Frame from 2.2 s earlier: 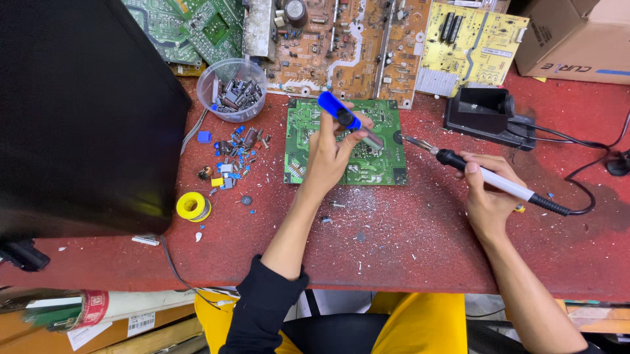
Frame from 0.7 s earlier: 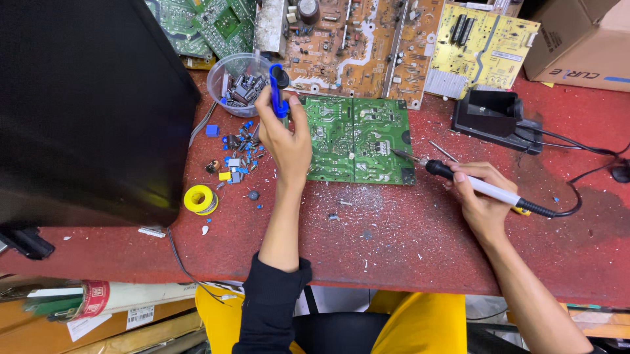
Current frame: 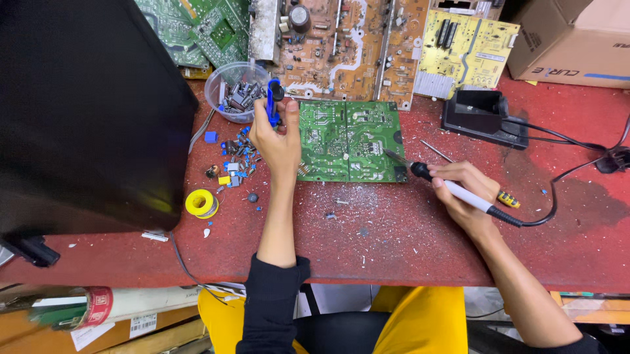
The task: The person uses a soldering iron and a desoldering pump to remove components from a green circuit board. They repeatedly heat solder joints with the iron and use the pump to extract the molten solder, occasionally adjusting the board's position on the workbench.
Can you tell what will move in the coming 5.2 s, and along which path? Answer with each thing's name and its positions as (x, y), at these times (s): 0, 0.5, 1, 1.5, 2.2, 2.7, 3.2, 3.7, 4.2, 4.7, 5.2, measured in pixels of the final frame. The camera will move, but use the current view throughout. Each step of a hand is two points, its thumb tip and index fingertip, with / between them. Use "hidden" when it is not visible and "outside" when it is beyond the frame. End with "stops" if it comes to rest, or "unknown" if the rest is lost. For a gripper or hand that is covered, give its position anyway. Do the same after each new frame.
blue and silver desoldering pump: (275, 104) (266, 120) (274, 106) (292, 107) (295, 106) (292, 106) (295, 107) (294, 107) (294, 106) (293, 107) (288, 106)
white and black soldering iron: (453, 189) (480, 149) (476, 153) (443, 189) (474, 150) (475, 148) (473, 157) (475, 154) (474, 146) (487, 150) (485, 150)
left hand: (296, 101)/(284, 110) (277, 106)/(264, 117) (273, 108)/(261, 120) (306, 103)/(287, 102) (304, 103)/(291, 104) (302, 103)/(289, 104) (304, 104)/(292, 104) (303, 105)/(292, 104) (304, 105)/(293, 104) (304, 105)/(291, 104) (298, 104)/(287, 104)
right hand: (432, 176)/(432, 178) (458, 137)/(454, 145) (459, 140)/(455, 150) (426, 175)/(427, 182) (461, 136)/(459, 148) (463, 135)/(460, 147) (457, 144)/(451, 151) (454, 141)/(449, 149) (458, 135)/(452, 142) (471, 137)/(467, 147) (471, 136)/(467, 144)

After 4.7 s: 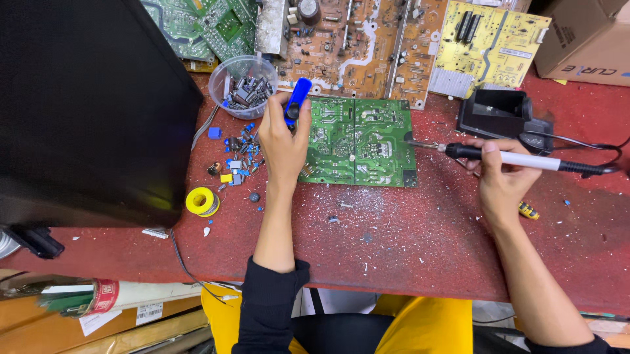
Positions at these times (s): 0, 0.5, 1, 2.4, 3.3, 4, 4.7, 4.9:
blue and silver desoldering pump: (294, 106) (289, 105) (244, 104) (239, 134) (238, 134) (238, 134) (238, 136) (272, 134)
white and black soldering iron: (504, 157) (501, 157) (492, 208) (435, 258) (415, 267) stops
left hand: (306, 105)/(293, 103) (300, 103)/(288, 103) (254, 99)/(250, 104) (240, 124)/(235, 120) (242, 124)/(239, 120) (242, 124)/(238, 119) (238, 132)/(233, 117) (259, 128)/(260, 112)
right hand: (487, 142)/(482, 153) (487, 141)/(482, 149) (469, 193)/(471, 183) (417, 241)/(418, 234) (400, 250)/(399, 243) stops

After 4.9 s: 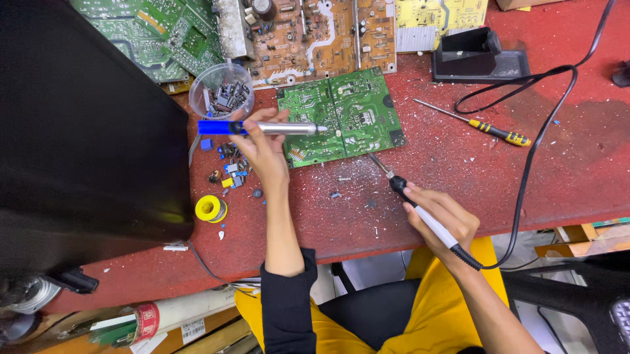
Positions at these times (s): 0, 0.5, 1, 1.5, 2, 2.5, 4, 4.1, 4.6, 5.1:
blue and silver desoldering pump: (259, 128) (285, 127) (285, 127) (294, 127) stops
left hand: (245, 124)/(243, 111) (273, 117)/(273, 107) (273, 119)/(272, 108) (289, 123)/(287, 113) (293, 123)/(290, 115) (291, 122)/(289, 115) (287, 122)/(285, 114) (287, 122)/(285, 114) (289, 122)/(287, 114) (293, 122)/(289, 114)
right hand: (404, 202)/(403, 196) (409, 199)/(408, 194) (407, 200)/(406, 195) (406, 200)/(404, 196) (408, 196)/(406, 194) (415, 193)/(414, 190) (409, 197)/(409, 192) stops

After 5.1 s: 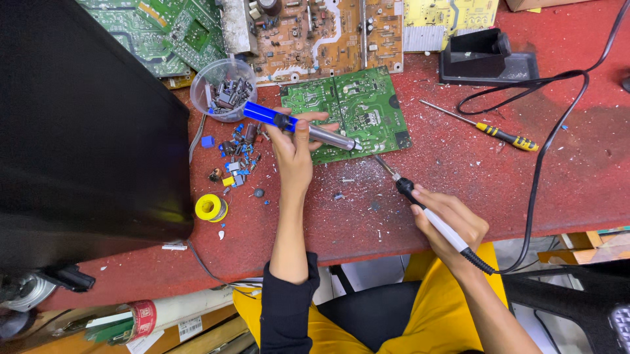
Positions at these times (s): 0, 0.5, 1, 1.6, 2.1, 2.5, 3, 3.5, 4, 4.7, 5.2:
blue and silver desoldering pump: (300, 126) (315, 135) (324, 135) (290, 144) (292, 140) (291, 143) (308, 138) (284, 150) (291, 146) stops
white and black soldering iron: (432, 216) (454, 212) (453, 212) (440, 212) (434, 213) stops
left hand: (299, 122)/(294, 113) (326, 137)/(315, 119) (341, 140)/(327, 120) (303, 132)/(299, 122) (322, 159)/(290, 138) (298, 144)/(276, 139) (304, 141)/(299, 148) (303, 144)/(281, 132) (314, 142)/(289, 129) stops
right hand: (414, 204)/(412, 199) (439, 195)/(439, 191) (435, 196)/(437, 191) (421, 198)/(421, 193) (416, 201)/(414, 196) stops

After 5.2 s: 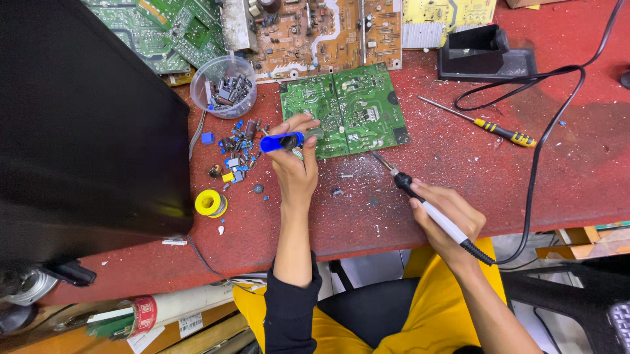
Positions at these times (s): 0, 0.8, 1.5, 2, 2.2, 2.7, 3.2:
blue and silver desoldering pump: (290, 141) (289, 141) (268, 139) (261, 134) stops
white and black soldering iron: (431, 208) (432, 209) (492, 128) (452, 90) (452, 94) stops
left hand: (311, 138)/(288, 125) (310, 139)/(287, 124) (283, 135)/(265, 128) (279, 128)/(257, 120) stops
right hand: (412, 197)/(411, 192) (414, 197)/(413, 192) (473, 127)/(477, 116) (443, 87)/(434, 92) (443, 91)/(433, 96) stops

